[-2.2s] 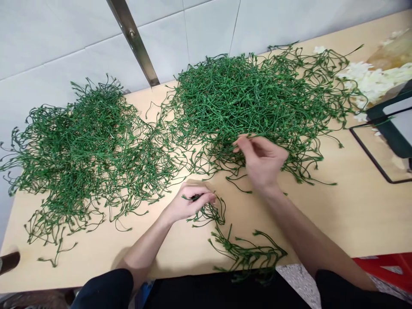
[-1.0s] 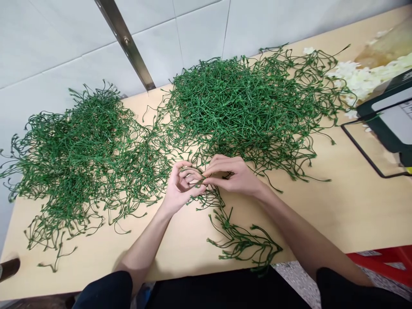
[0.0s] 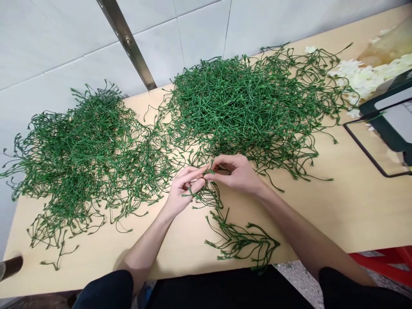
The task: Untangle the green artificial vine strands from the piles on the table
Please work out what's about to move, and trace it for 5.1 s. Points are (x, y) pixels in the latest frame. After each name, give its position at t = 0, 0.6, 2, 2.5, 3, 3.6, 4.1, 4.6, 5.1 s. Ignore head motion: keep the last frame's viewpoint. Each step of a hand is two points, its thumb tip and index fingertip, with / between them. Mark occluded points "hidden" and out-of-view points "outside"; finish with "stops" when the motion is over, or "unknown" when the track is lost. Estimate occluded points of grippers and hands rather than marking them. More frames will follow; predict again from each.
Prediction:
branching green artificial vine sprig: (227, 223) (228, 224) (225, 225) (224, 223) (223, 223) (222, 224) (220, 223) stops
left hand: (205, 182)/(208, 171) (211, 186)/(210, 184) (201, 180)/(199, 185) (184, 173)/(191, 167) (201, 184)/(192, 166) (212, 186)/(200, 183) (205, 180)/(203, 182) (202, 176)/(199, 177) (202, 177)/(200, 178)
right hand: (204, 177)/(208, 173) (205, 176)/(206, 173) (210, 172)/(209, 169) (208, 176)/(209, 176) (204, 179)/(205, 178) (205, 176)/(204, 172) (209, 175)/(208, 148) (208, 185)/(207, 174) (212, 171)/(202, 174)

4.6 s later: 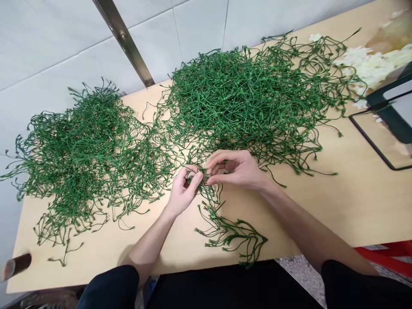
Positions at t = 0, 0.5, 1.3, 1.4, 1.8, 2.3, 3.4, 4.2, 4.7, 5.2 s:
branching green artificial vine sprig: (219, 219) (218, 218) (212, 219) (210, 219) (202, 219) (203, 221) (206, 221) (206, 219) (204, 218) (208, 221)
left hand: (202, 173)/(199, 174) (202, 174)/(201, 175) (200, 185)/(200, 187) (198, 194)/(196, 196) (196, 176)/(199, 174) (201, 177)/(196, 168) (214, 190)/(198, 178) (202, 181)/(198, 180) (201, 181)/(198, 176) (205, 177)/(202, 176)
right hand: (208, 182)/(207, 171) (212, 168)/(202, 171) (214, 175)/(199, 176) (222, 166)/(208, 165) (222, 145)/(215, 133) (202, 175)/(198, 172) (205, 174)/(204, 173) (210, 176)/(212, 158) (209, 176)/(210, 149) (207, 180)/(208, 151)

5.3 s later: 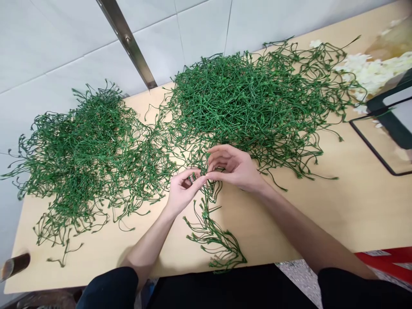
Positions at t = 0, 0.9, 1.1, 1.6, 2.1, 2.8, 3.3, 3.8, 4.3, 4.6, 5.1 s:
branching green artificial vine sprig: (209, 223) (210, 223) (210, 223) (212, 225) (213, 225) (221, 225) (227, 222) stops
left hand: (206, 179)/(203, 178) (205, 180)/(201, 178) (204, 177)/(200, 177) (202, 178)/(200, 178) (201, 174)/(201, 181) (208, 181)/(201, 179) (206, 183)/(198, 185) (209, 185)/(202, 173) (203, 178)/(197, 165) (201, 178)/(198, 167) (206, 185)/(201, 182)
right hand: (207, 180)/(208, 153) (209, 180)/(208, 153) (209, 179)/(209, 151) (208, 178)/(211, 171) (208, 180)/(211, 174) (209, 175)/(213, 168) (230, 144)/(243, 150) (226, 149)/(230, 126) (207, 182)/(205, 179) (210, 176)/(204, 172) (210, 178)/(211, 177)

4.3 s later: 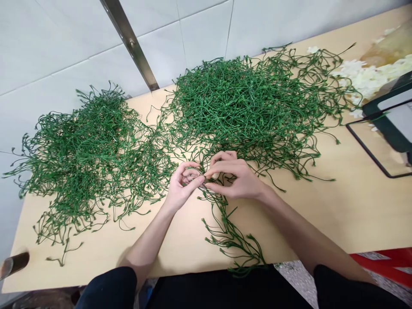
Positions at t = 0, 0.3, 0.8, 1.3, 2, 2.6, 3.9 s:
left hand: (203, 178)/(198, 166) (202, 179)/(198, 168) (206, 185)/(202, 182) (206, 184)/(201, 182) (209, 184)/(201, 168) (210, 184)/(199, 184) (212, 186)/(193, 186)
right hand: (207, 183)/(206, 179) (210, 176)/(205, 172) (210, 178)/(211, 178) (210, 190)/(212, 187) (209, 190)/(209, 176) (208, 179)/(209, 177) (208, 170)/(212, 171)

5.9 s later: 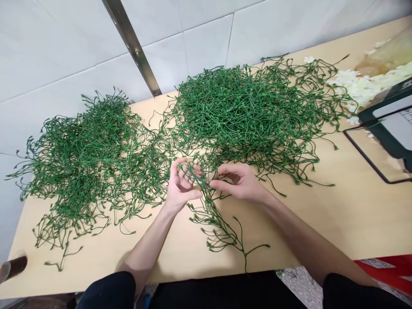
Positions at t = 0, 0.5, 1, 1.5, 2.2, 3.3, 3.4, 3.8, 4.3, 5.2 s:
branching green artificial vine sprig: (215, 216) (216, 213) (218, 213) (220, 214) (232, 212) (226, 212) (226, 210) (222, 209) (218, 220) (220, 215)
left hand: (202, 195)/(185, 161) (200, 184)/(190, 177) (202, 181)/(195, 183) (204, 188)/(194, 181) (209, 185)/(208, 185) (211, 188)/(216, 195) (209, 186)/(216, 192) (205, 183)/(213, 192) (205, 188)/(212, 201) (214, 191)/(217, 197)
right hand: (209, 185)/(212, 186) (210, 182)/(213, 180) (209, 182)/(212, 177) (211, 179)/(215, 166) (211, 177)/(219, 174) (209, 179)/(213, 176) (209, 175)/(214, 173) (211, 170)/(216, 170) (247, 138)/(253, 145) (210, 181)/(208, 187)

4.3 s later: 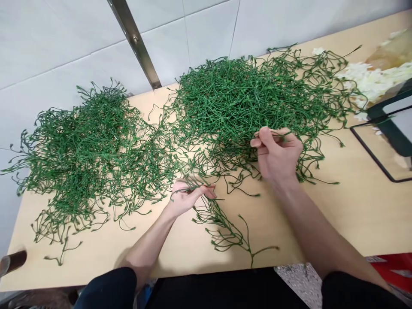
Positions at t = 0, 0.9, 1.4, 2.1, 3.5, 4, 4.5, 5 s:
left hand: (208, 185)/(214, 198) (216, 188)/(219, 194) (212, 185)/(219, 188) (215, 184)/(213, 194) (217, 189)/(219, 196) (219, 193)/(215, 200) (218, 194)/(212, 200) (215, 188)/(217, 194)
right hand: (253, 134)/(258, 141) (213, 178)/(210, 184) (212, 171)/(218, 175) (209, 188)/(212, 182) (209, 189)/(208, 185) (208, 189)/(210, 190) (212, 192)/(215, 188) (209, 172)/(206, 177)

